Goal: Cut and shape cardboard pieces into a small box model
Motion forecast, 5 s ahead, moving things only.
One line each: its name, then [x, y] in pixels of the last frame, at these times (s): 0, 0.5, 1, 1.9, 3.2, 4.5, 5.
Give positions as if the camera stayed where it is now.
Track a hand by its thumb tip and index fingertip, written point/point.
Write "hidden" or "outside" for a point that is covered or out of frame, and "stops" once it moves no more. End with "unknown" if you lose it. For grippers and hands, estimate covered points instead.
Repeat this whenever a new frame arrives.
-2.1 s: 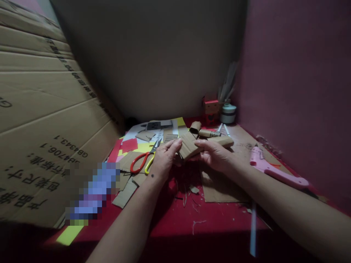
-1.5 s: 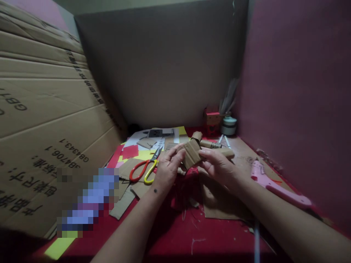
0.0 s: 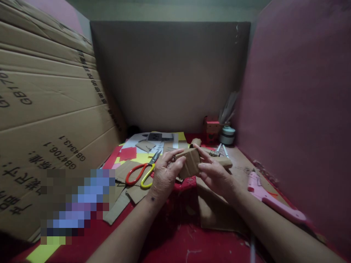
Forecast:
small cardboard box: [188, 163] [185, 164] [184, 164] [186, 166] [190, 166] [191, 174] [191, 174]
left hand: [184, 157]/[184, 151] [181, 154]/[185, 152] [179, 154]/[183, 153] [179, 157]/[186, 157] [178, 151]/[184, 147] [183, 157]/[193, 157] [183, 158]/[192, 163]
right hand: [199, 166]/[195, 145] [198, 163]/[189, 149] [192, 178]/[188, 151] [187, 179]/[191, 147] [200, 159]/[190, 164] [197, 162]/[185, 166] [197, 162]/[187, 168]

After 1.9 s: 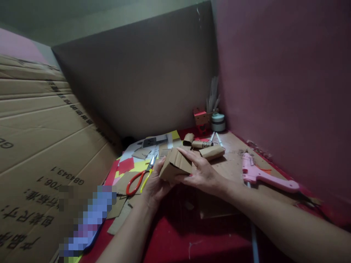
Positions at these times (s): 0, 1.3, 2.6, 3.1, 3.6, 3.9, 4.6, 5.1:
small cardboard box: [175, 166] [180, 165] [182, 172] [183, 173] [182, 172] [181, 172] [183, 175] [184, 176]
left hand: [168, 158]/[175, 157] [163, 154]/[171, 147] [168, 159]/[180, 156] [170, 159]/[181, 162] [170, 161]/[181, 161] [167, 163]/[180, 157] [172, 160]/[181, 163] [175, 162]/[182, 163]
right hand: [175, 179]/[175, 147] [188, 156]/[181, 162] [187, 159]/[178, 165] [186, 159]/[179, 167] [187, 160]/[179, 167] stops

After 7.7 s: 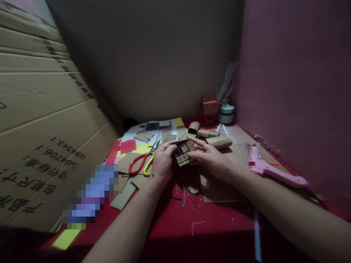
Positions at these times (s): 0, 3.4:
small cardboard box: [184, 152] [187, 138]
right hand: [189, 155]/[186, 136] [205, 134]/[203, 131]

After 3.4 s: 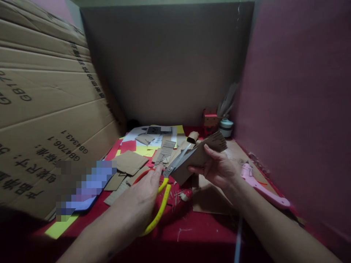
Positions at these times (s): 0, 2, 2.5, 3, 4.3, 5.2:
scissors with red and yellow handles: hidden [166, 181] [166, 177] hidden [147, 149] [159, 154]
corrugated cardboard strip: [198, 158] [197, 160] [197, 159] [196, 159] [187, 163] [183, 160]
right hand: [202, 147]/[201, 144] [202, 146]/[200, 146] [203, 145]/[200, 145] [202, 147]/[199, 146] [197, 152]/[190, 154] [205, 143]/[198, 147]

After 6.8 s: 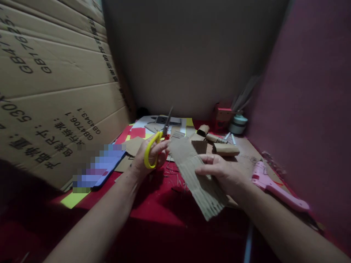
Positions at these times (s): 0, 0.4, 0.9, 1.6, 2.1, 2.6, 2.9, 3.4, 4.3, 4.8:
scissors with red and yellow handles: [161, 137] [172, 152] [167, 162] [162, 171] [166, 171] [164, 173] [166, 172] [172, 170] stops
corrugated cardboard strip: [196, 176] [211, 149] [215, 143] [212, 145] [211, 146] [211, 146] [211, 146] [208, 149] [204, 153] [204, 154]
left hand: [171, 143]/[170, 142] [178, 160]/[181, 149] [164, 172]/[170, 152] [159, 179]/[162, 156] [163, 182]/[166, 162] [160, 186]/[167, 171] [161, 184]/[166, 163] [167, 184]/[172, 164] [167, 187]/[171, 169] [168, 191]/[172, 167]
right hand: [196, 173]/[189, 165] [215, 148]/[220, 143] [214, 145]/[215, 140] [218, 140]/[218, 135] [216, 140]/[215, 135] [215, 140]/[214, 136] [217, 138]/[214, 136] [213, 143]/[211, 142] [215, 140]/[207, 138] [213, 140]/[205, 139]

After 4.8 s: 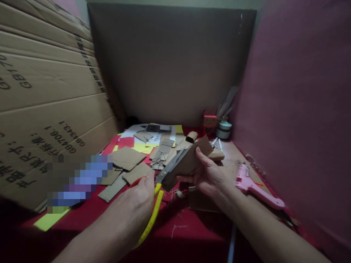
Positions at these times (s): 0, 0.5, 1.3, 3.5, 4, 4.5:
corrugated cardboard strip: [188, 161] [188, 163] [187, 162] [186, 164] [179, 172] [181, 174]
right hand: [196, 148]/[189, 147] [196, 148]/[187, 147] [193, 150]/[186, 149] [192, 152]/[186, 151] [191, 152]/[184, 152] [193, 154]/[194, 149]

